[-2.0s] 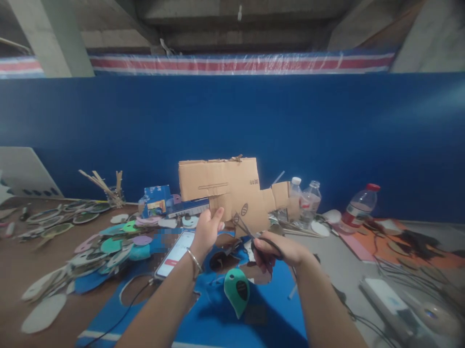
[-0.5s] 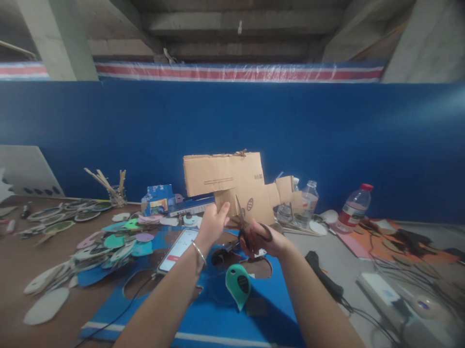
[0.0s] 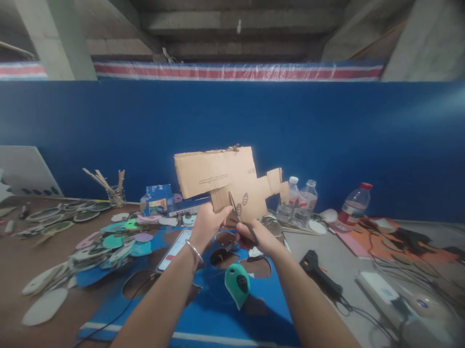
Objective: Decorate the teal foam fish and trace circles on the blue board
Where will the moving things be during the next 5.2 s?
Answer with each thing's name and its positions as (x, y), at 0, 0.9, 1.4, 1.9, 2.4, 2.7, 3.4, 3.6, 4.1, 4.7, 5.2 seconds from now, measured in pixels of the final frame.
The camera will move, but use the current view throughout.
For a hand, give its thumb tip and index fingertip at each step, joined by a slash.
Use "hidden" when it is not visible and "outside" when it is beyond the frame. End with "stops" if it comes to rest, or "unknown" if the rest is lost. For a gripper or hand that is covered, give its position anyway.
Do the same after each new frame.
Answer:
large brown cardboard sheet: (236, 180) (238, 178) (233, 183) (233, 183) (232, 181) (231, 183) (231, 183) (235, 184) (236, 184) (229, 189) (230, 191)
left hand: (231, 207)/(223, 226) (234, 208)/(230, 213) (233, 210)/(226, 217) (233, 211)/(228, 216) (221, 199)/(219, 209) (221, 200)/(210, 217) (226, 202)/(225, 202) (229, 202)/(227, 204) (231, 206)/(224, 209) (213, 197)/(214, 194) (214, 201)/(211, 204)
right hand: (236, 224)/(240, 243) (237, 227)/(242, 241) (231, 231)/(242, 249) (233, 228)/(241, 246) (229, 230)/(242, 245) (231, 229)/(238, 245) (231, 229)/(242, 246) (234, 227)/(244, 244) (235, 227)/(248, 241) (228, 232)/(241, 248) (228, 234)/(245, 248)

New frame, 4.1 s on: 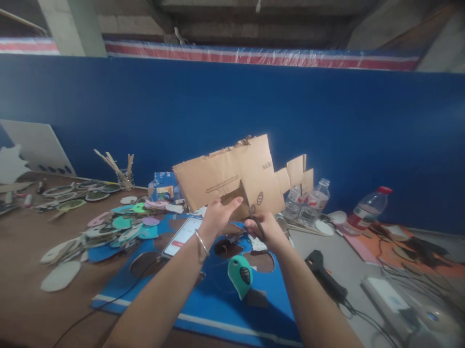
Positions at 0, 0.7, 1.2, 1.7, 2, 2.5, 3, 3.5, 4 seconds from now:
large brown cardboard sheet: (247, 176) (239, 181) (239, 183) (244, 186) (248, 187) (250, 189) (250, 190) (243, 193) (244, 197)
black-handled scissors: (251, 213) (244, 218) (244, 217) (246, 216) (249, 214) (251, 213) (249, 214) (242, 216) (245, 223)
left hand: (240, 198)/(232, 201) (222, 187)/(223, 185) (222, 192)/(219, 194) (229, 193)/(227, 195) (232, 195)/(230, 197) (237, 200)/(234, 197) (239, 199)/(240, 204) (227, 209)/(230, 210) (225, 210)/(221, 212)
right hand: (243, 221)/(255, 235) (237, 224)/(248, 241) (236, 226)/(252, 241) (239, 222)/(249, 239) (243, 220)/(247, 236) (244, 218)/(252, 236) (246, 221)/(249, 236) (243, 227)/(246, 240) (241, 234)/(248, 245)

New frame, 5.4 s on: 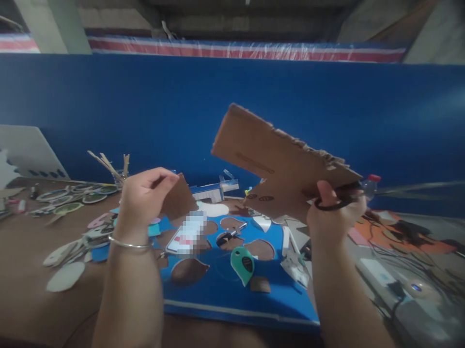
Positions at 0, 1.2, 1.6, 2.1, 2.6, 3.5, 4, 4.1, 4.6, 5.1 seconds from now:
large brown cardboard sheet: (283, 169) (215, 181) (224, 183) stops
black-handled scissors: (347, 193) (230, 171) (253, 224) (261, 224) (243, 244) stops
small brown cardboard piece: (179, 198) (176, 189) (223, 216) (240, 221) (232, 216) (233, 217) (235, 218) stops
left hand: (173, 176)/(174, 185) (168, 184)/(168, 182) (222, 208)/(221, 206) (245, 230)/(241, 230) (236, 222)/(232, 224) (236, 223)/(233, 223) (238, 225)/(235, 227) (238, 225)/(234, 228) (237, 223)/(233, 229) (241, 225)/(236, 230)
right hand: (324, 177)/(330, 177) (219, 173)/(224, 170) (236, 228)/(237, 223) (247, 231)/(250, 234) (236, 249)/(240, 257) (235, 250)/(237, 252) (235, 250)/(236, 250) (236, 249)/(236, 251) (236, 247)/(244, 256) (238, 247)/(245, 256)

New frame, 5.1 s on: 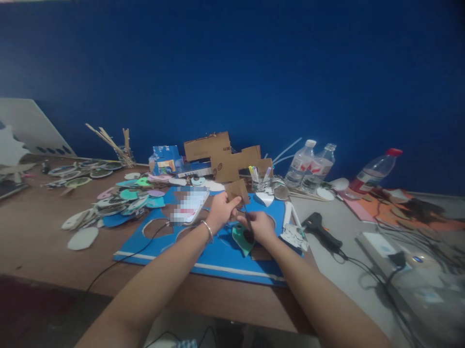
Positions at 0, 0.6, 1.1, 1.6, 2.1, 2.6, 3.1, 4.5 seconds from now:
small brown cardboard piece: (237, 191) (243, 198) (240, 200) (242, 201) (241, 204) (241, 205) (237, 204) (237, 192)

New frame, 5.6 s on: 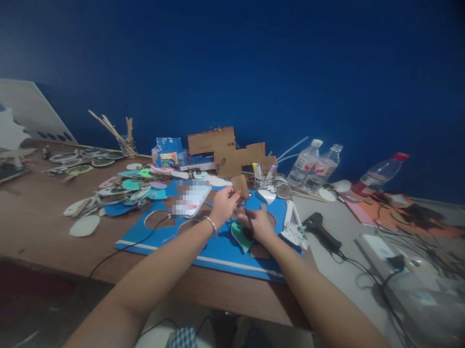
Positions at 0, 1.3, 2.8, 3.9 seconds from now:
small brown cardboard piece: (240, 188) (240, 193) (245, 203) (239, 198)

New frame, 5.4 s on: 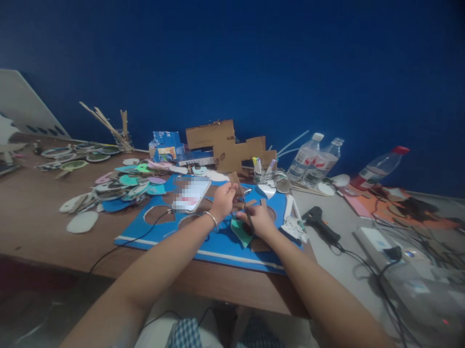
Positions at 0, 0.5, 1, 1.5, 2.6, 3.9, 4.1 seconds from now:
small brown cardboard piece: (235, 186) (238, 188) (239, 189) (241, 188) (246, 196) stops
left hand: (236, 184)/(234, 195) (239, 187)/(237, 197) (241, 188)/(237, 199) (243, 188)/(238, 202) (248, 194)/(240, 207) (244, 189)/(244, 201) (246, 191)/(246, 203)

